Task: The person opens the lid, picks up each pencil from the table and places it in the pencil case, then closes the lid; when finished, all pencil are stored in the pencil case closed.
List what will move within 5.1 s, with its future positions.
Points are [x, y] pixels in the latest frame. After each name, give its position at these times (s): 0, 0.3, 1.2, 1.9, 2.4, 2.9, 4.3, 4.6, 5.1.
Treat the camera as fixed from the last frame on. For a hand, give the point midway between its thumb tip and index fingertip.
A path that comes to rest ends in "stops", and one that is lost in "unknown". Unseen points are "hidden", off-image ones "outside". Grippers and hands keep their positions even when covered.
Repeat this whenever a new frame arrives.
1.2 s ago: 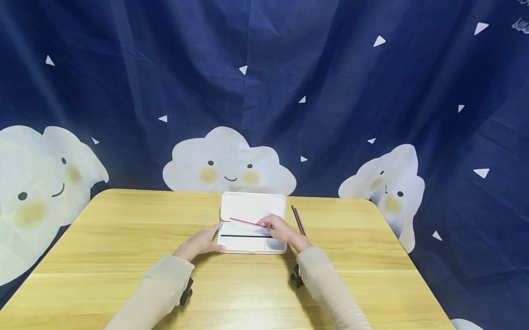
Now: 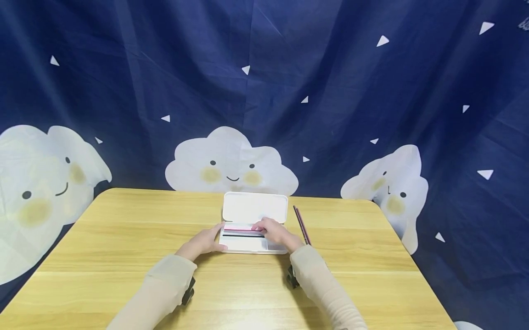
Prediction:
right hand: [256, 233] [254, 234] [262, 230] [281, 228] [294, 224] [303, 228] [310, 232] stops

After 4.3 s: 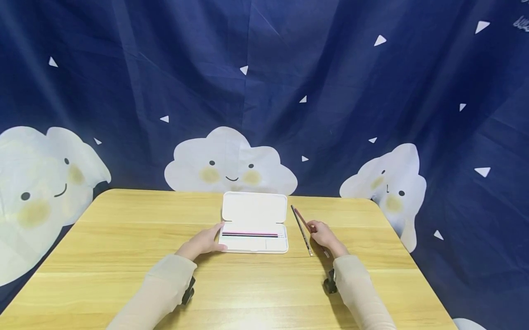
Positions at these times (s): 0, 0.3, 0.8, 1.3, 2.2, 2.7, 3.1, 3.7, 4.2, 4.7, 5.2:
red pencil: [309, 228] [309, 229] [308, 228] [308, 217] [284, 218] [272, 221] [260, 224] [252, 229] stops
right hand: [309, 231] [307, 231] [308, 230] [305, 218] [285, 222] [275, 225] [264, 227] [255, 230] stops

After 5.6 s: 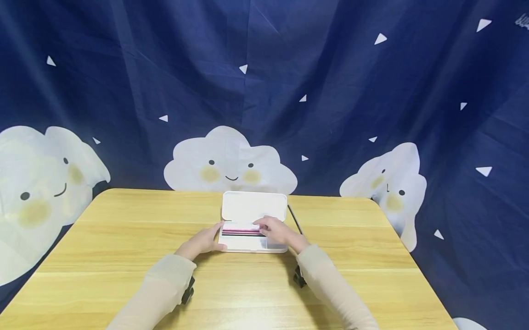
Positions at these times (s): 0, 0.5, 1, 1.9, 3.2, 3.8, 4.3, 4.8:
dark striped pencil: [299, 229] [299, 229] [299, 229] [301, 231] [303, 218] [293, 207] [269, 215] [259, 223]
right hand: [254, 228] [267, 227] [283, 225] [296, 229] [301, 217] [294, 210] [276, 220] [266, 225]

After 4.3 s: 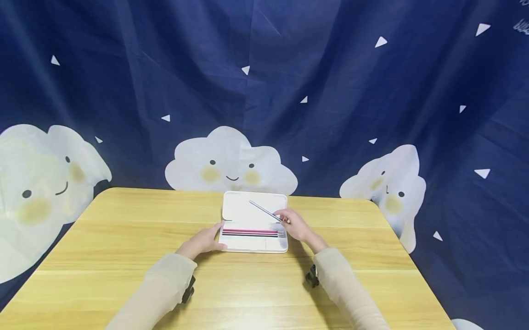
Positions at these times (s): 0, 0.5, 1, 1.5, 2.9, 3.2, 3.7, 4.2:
dark striped pencil: [270, 214] [260, 223] [254, 225] [251, 226] stops
right hand: [276, 220] [267, 225] [262, 226] [259, 226] [277, 212] [285, 207] stops

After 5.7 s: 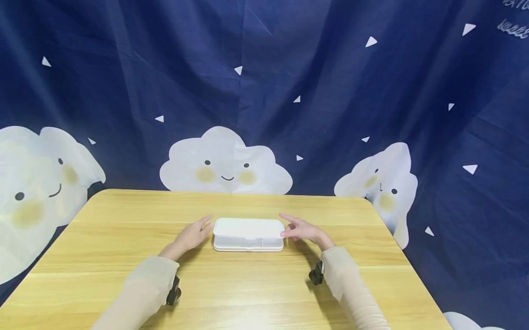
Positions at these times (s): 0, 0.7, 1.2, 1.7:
left hand: [210, 221] [219, 230] stops

